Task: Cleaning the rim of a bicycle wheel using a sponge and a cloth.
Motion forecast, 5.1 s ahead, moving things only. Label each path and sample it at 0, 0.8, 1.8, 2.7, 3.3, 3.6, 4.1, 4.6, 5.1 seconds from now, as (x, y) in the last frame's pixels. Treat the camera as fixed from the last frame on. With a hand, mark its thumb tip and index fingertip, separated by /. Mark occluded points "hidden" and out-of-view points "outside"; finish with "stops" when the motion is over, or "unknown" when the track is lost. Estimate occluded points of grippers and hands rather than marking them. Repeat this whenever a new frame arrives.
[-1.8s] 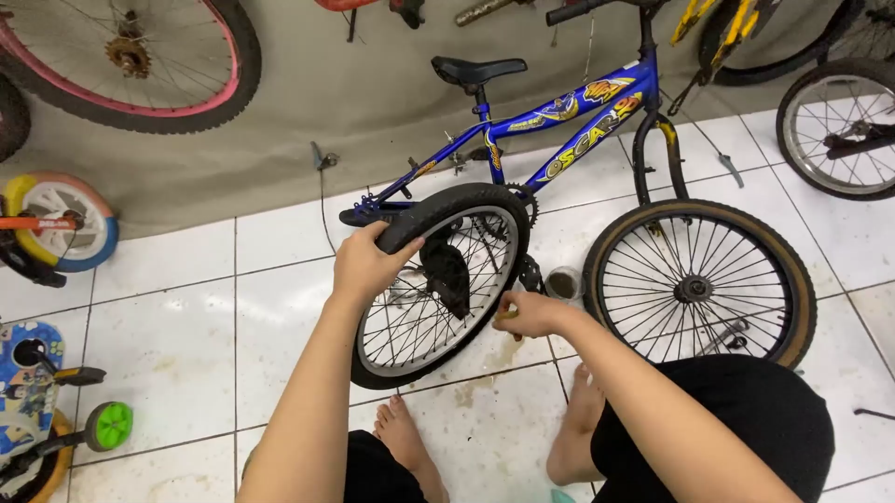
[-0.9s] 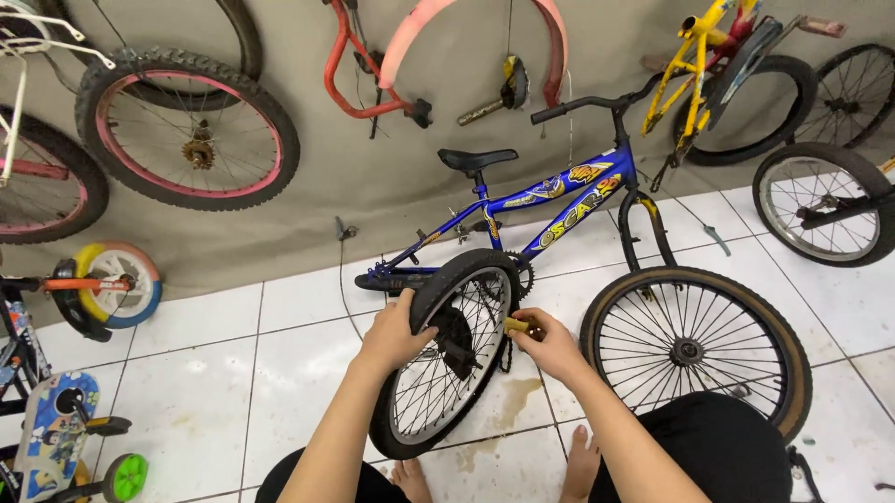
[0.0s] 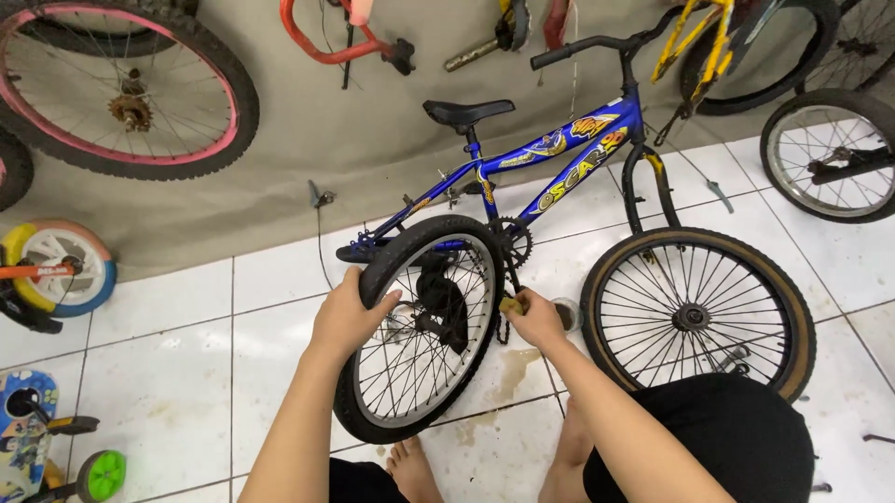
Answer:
bicycle wheel with silver rim and black tire: (421, 328) (430, 321) (441, 371) (427, 371) (429, 373) (431, 373) (439, 370) (434, 373) (442, 366)
small yellow sponge: (510, 305) (492, 326) (493, 338) (475, 362) (494, 344) (488, 350) (434, 288) (437, 291) (473, 282)
left hand: (397, 294)/(367, 284) (428, 279)/(412, 255) (415, 309)/(405, 304) (400, 306)/(387, 290) (394, 295)/(384, 294) (394, 292)/(386, 295) (410, 296)/(393, 286) (414, 297)/(396, 288) (416, 303)/(399, 291)
right hand: (510, 313)/(515, 304) (490, 331)/(488, 325) (494, 346)/(496, 332) (475, 369)/(468, 364) (495, 351)/(492, 342) (489, 356)/(486, 348) (432, 298)/(431, 286) (441, 293)/(436, 288) (471, 286)/(472, 284)

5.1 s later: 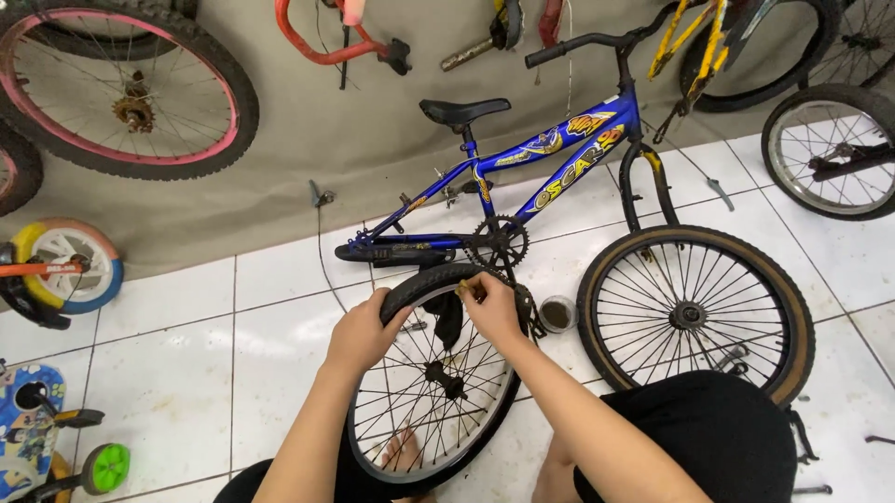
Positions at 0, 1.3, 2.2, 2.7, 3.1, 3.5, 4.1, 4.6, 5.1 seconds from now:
bicycle wheel with silver rim and black tire: (434, 374) (444, 381) (444, 379) (434, 380) (429, 384) (425, 375) (416, 359) stops
small yellow sponge: (466, 288) (503, 307) (427, 303) (448, 289) (425, 297) (437, 279) (548, 311) (534, 316) (542, 311)
left hand: (407, 310)/(390, 298) (412, 312)/(391, 299) (381, 303)/(392, 303) (378, 300)/(389, 300) (389, 296)/(385, 300) (390, 291)/(381, 297) (379, 286)/(369, 293) (378, 295)/(364, 300) (381, 295)/(369, 300)
right hand: (464, 292)/(465, 290) (506, 308)/(509, 307) (429, 305)/(424, 300) (442, 294)/(448, 288) (426, 308)/(430, 304) (437, 289)/(436, 279) (560, 307)/(557, 303) (537, 323)/(537, 316) (539, 318)/(547, 315)

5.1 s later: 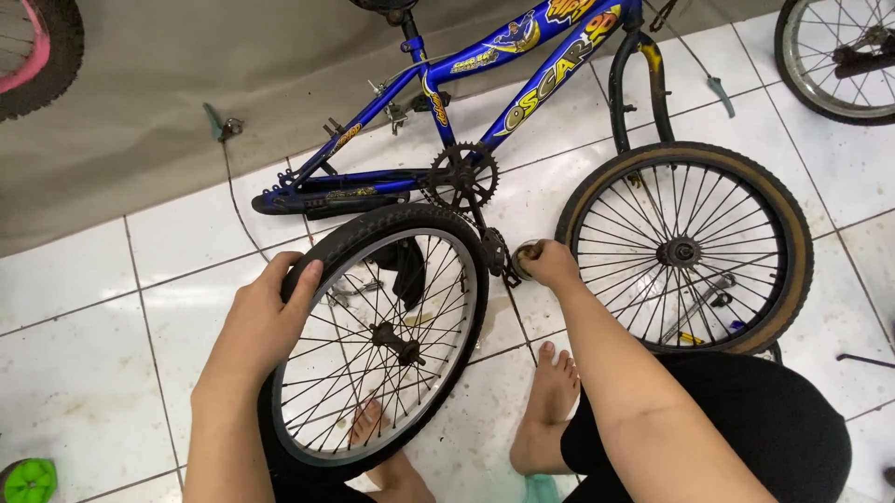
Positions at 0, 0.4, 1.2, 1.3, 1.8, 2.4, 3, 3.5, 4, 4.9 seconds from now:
small yellow sponge: (527, 254) (531, 260) (534, 254) (534, 255) (533, 253) (535, 254) hidden hidden (543, 251) (439, 213)
left hand: (317, 264)/(306, 266) (319, 265)/(306, 268) (319, 265)/(307, 268) (317, 264)/(305, 267) (318, 266)/(306, 267) (318, 265)/(305, 269) (317, 268)/(305, 271) (319, 268)/(305, 266) (321, 251)/(310, 247) (308, 245)/(309, 236)
right hand: (524, 263)/(532, 258) (528, 268)/(536, 261) (529, 263)/(538, 252) (534, 263)/(540, 252) (531, 257)/(532, 252) (533, 261)/(540, 252) (535, 254)/(537, 265) (533, 257)/(538, 263) (546, 259)/(546, 246) (442, 225)/(447, 208)

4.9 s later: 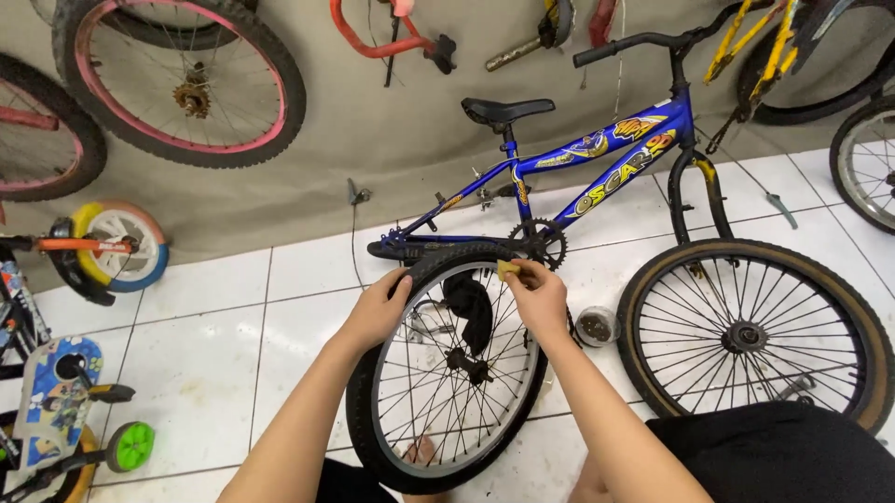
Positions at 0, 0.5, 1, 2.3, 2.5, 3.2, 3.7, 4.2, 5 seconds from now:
bicycle wheel with silver rim and black tire: (447, 367) (447, 363) (447, 363) (441, 357) (443, 357) (441, 355) (437, 355) (434, 354) (441, 356)
small yellow sponge: (506, 268) (473, 271) (480, 268) (412, 313) (447, 287) (482, 271) (464, 269) (473, 268) (402, 323)
left hand: (407, 275)/(404, 271) (425, 275)/(415, 270) (422, 274)/(415, 268) (413, 271)/(409, 264) (417, 275)/(413, 265) (417, 275)/(410, 264) (416, 273)/(408, 263) (407, 267)/(409, 259) (406, 270)/(413, 263)
right hand: (508, 278)/(513, 265) (472, 283)/(476, 276) (480, 275)/(478, 265) (411, 318)/(405, 312) (448, 290)/(447, 280) (486, 275)/(487, 267) (458, 277)/(461, 268) (479, 274)/(482, 263) (398, 323)/(397, 320)

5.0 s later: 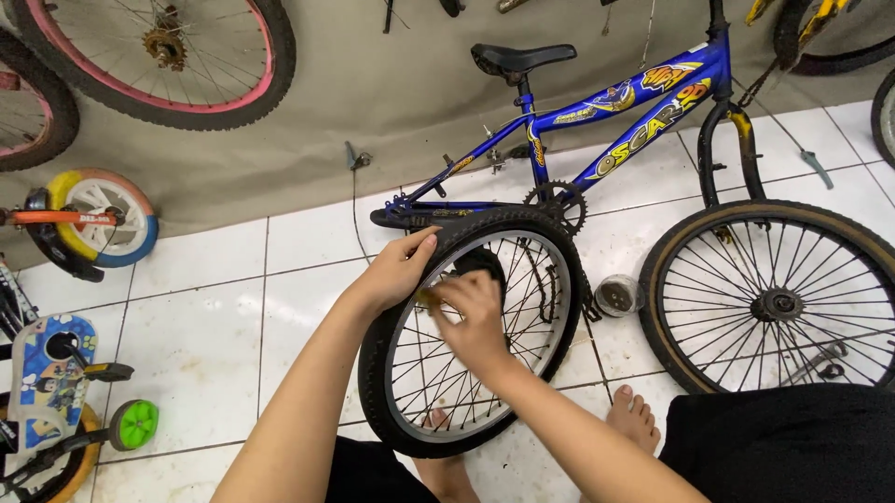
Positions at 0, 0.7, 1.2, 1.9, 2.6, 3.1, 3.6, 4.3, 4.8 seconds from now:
bicycle wheel with silver rim and black tire: (473, 331) (468, 334) (465, 336) (470, 332) (472, 334) (468, 336) (465, 336) stops
small yellow sponge: (429, 296) (472, 250) (487, 242) (537, 235) (474, 249) (512, 236) (441, 271) (535, 238) (515, 233)
right hand: (424, 297)/(424, 293) (468, 252)/(468, 248) (490, 244)/(489, 241) (536, 240)/(539, 236) (473, 251)/(473, 244) (516, 239)/(518, 233) (437, 278)/(435, 272) (542, 241)/(544, 239) (513, 240)/(515, 236)

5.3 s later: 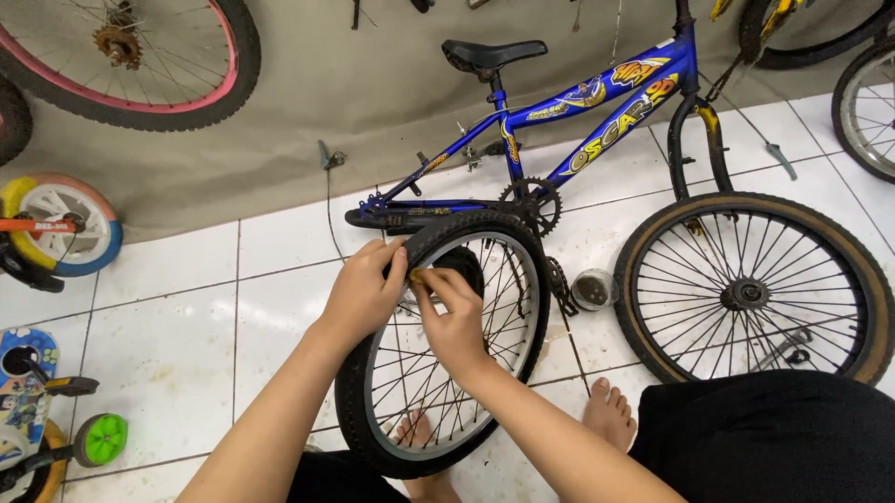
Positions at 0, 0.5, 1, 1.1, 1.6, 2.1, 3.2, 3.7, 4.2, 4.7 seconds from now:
bicycle wheel with silver rim and black tire: (443, 344) (455, 333) (437, 339) (435, 339) (444, 344) (448, 344) (449, 344) (445, 346) (449, 340) (457, 329)
small yellow sponge: (417, 277) (361, 391) (522, 245) (522, 249) (506, 246) (513, 246) (491, 244) (459, 246) (378, 344) (383, 417)
left hand: (402, 248)/(403, 242) (412, 252)/(420, 241) (384, 251)/(388, 245) (386, 250)/(389, 244) (403, 250)/(404, 245) (410, 250)/(410, 243) (406, 250)/(405, 244) (408, 249)/(408, 242) (404, 249)/(403, 242) (407, 239)/(410, 243)
right hand: (414, 283)/(411, 270) (373, 399)/(366, 388) (532, 247)/(532, 246) (530, 252)/(532, 248) (494, 251)/(510, 243) (515, 244)/(518, 241) (493, 252)/(492, 239) (454, 258)/(455, 245) (382, 355)/(369, 352) (388, 427)/(378, 423)

